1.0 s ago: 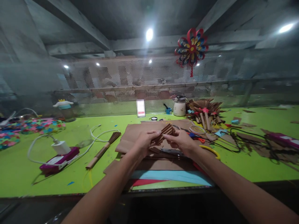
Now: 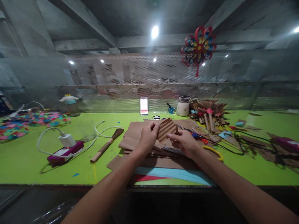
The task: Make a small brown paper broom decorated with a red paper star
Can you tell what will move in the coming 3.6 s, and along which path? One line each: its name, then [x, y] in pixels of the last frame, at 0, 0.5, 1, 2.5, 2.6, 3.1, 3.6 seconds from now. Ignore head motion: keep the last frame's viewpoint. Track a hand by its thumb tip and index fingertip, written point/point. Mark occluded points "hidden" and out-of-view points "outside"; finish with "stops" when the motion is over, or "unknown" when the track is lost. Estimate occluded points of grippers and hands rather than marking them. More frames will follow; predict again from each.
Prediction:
pleated brown paper piece: [166, 130] [169, 126] [167, 127] [167, 128] [166, 128] [169, 124] [169, 125]
left hand: [161, 125]/[160, 130] [166, 131]/[163, 131] [163, 127]/[160, 132] [164, 128]/[169, 132] [164, 128]/[167, 130] [165, 129]/[167, 127] [163, 128]/[166, 126]
right hand: [168, 135]/[173, 138] [174, 127]/[175, 133] [172, 129]/[174, 135] [172, 135]/[172, 137] [172, 136]/[170, 137] [172, 128]/[174, 131] [171, 130]/[174, 133]

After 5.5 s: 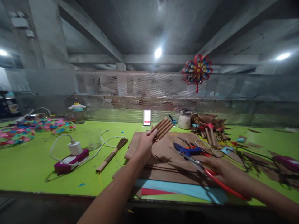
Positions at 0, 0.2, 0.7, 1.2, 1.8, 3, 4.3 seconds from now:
pleated brown paper piece: [162, 128] [159, 123] [160, 124] [162, 125] [162, 124] [170, 129] [169, 129]
large red and yellow scissors: [208, 172] [205, 159] [178, 155] [178, 153] stops
large brown paper sheet: [152, 147] [152, 147] [152, 147] [148, 137] stops
left hand: [159, 130]/[160, 132] [155, 127]/[156, 127] [157, 128]/[158, 127] [158, 128]/[159, 126] [158, 128]/[160, 129] [165, 134]/[168, 132] [167, 135]/[169, 140]
right hand: [205, 172]/[196, 162] [198, 166]/[190, 160] [168, 149]/[167, 149] [169, 148]/[167, 147] [170, 149]/[168, 149] [173, 148]/[171, 152] [171, 148]/[168, 149]

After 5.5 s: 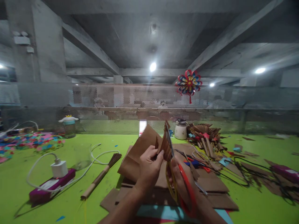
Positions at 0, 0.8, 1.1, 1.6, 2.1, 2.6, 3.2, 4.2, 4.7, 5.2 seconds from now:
pleated brown paper piece: [166, 144] [165, 146] [165, 146] [164, 147] [164, 147] [164, 147] [162, 148] [166, 155] stops
large red and yellow scissors: [177, 168] [178, 167] [178, 168] [178, 166] [176, 166] [177, 166] [183, 164] [190, 188] stops
large brown paper sheet: [142, 154] [142, 163] stops
left hand: [163, 152]/[165, 158] [163, 153]/[165, 159] [163, 153]/[165, 160] [163, 152]/[164, 160] [163, 152]/[164, 162] [164, 153]/[165, 162] [161, 150]/[163, 153] [165, 156]/[167, 156] [166, 156]/[168, 157] [169, 159]/[170, 156]
right hand: [171, 161]/[169, 170] [171, 165]/[166, 168] [170, 164]/[168, 172] [171, 162]/[171, 170] [170, 164]/[169, 170] [170, 163]/[169, 171] [172, 159]/[175, 163] [168, 153]/[172, 160] [170, 156]/[169, 161] [170, 155]/[172, 160]

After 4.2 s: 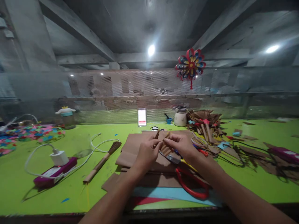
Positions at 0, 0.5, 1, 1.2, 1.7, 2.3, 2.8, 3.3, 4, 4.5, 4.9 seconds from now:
pleated brown paper piece: [163, 142] [164, 140] [165, 141] [165, 140] [165, 141] [167, 141] [168, 141] [164, 149] [163, 150] [169, 141] [170, 139]
left hand: [161, 143]/[164, 143] [163, 144]/[165, 144] [166, 146]/[168, 143] [165, 144]/[166, 141] [167, 146]/[168, 144] [169, 148]/[169, 145] [172, 146]/[170, 150] [167, 149]/[164, 152] [166, 149]/[164, 153] [166, 145]/[167, 149] [167, 147]/[169, 148]
right hand: [165, 140]/[169, 146] [166, 143]/[166, 147] [167, 142]/[169, 147] [168, 144]/[170, 149] [167, 145]/[169, 149] [169, 144]/[169, 145] [169, 141]/[171, 144] [167, 148]/[165, 151] [166, 151]/[163, 154] [170, 141]/[168, 143] [172, 141]/[167, 140]

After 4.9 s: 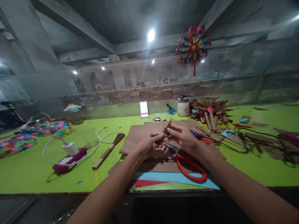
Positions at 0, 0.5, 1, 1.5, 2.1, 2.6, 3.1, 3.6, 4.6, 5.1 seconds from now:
pleated brown paper piece: [167, 128] [166, 129] [167, 129] [167, 131] [167, 130] [169, 129] [172, 129] [173, 129] [171, 130] [178, 128]
right hand: [169, 131]/[165, 130] [167, 130]/[166, 133] [168, 131]/[169, 136] [167, 130]/[169, 137] [170, 127]/[167, 135] [172, 128]/[171, 126] [170, 128]/[172, 131] [172, 127]/[174, 129] [171, 127]/[175, 130] [172, 128]/[177, 133]

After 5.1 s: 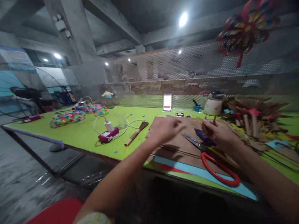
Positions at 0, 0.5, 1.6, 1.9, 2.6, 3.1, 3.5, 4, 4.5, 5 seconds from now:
pleated brown paper piece: [210, 123] [218, 125] [199, 117] [196, 117] [188, 118] [184, 115] hidden hidden hidden hidden
small brown paper broom: [136, 133] [137, 132] [190, 111] [191, 115] [181, 109] [178, 109] [182, 110] [183, 110] stops
blue hot glue gun: [205, 138] [205, 138] [205, 138] [205, 138] [208, 135] [234, 102] [211, 114] [205, 121] stops
left hand: [182, 127]/[182, 125] [140, 132]/[133, 138] [200, 116]/[200, 115] [202, 124]/[202, 120] [188, 120]/[187, 117] [185, 120]/[184, 121] [178, 122]/[181, 121] [177, 123]/[181, 121] [180, 123]/[183, 125] [180, 124]/[183, 125]
right hand: [203, 122]/[208, 128] [213, 131]/[215, 132] [196, 113]/[190, 118] [191, 115]/[187, 124] [221, 132]/[216, 131] [227, 109]/[226, 106] [210, 126]/[205, 123] [208, 128]/[204, 132] [208, 127]/[207, 133] [207, 130]/[207, 136]

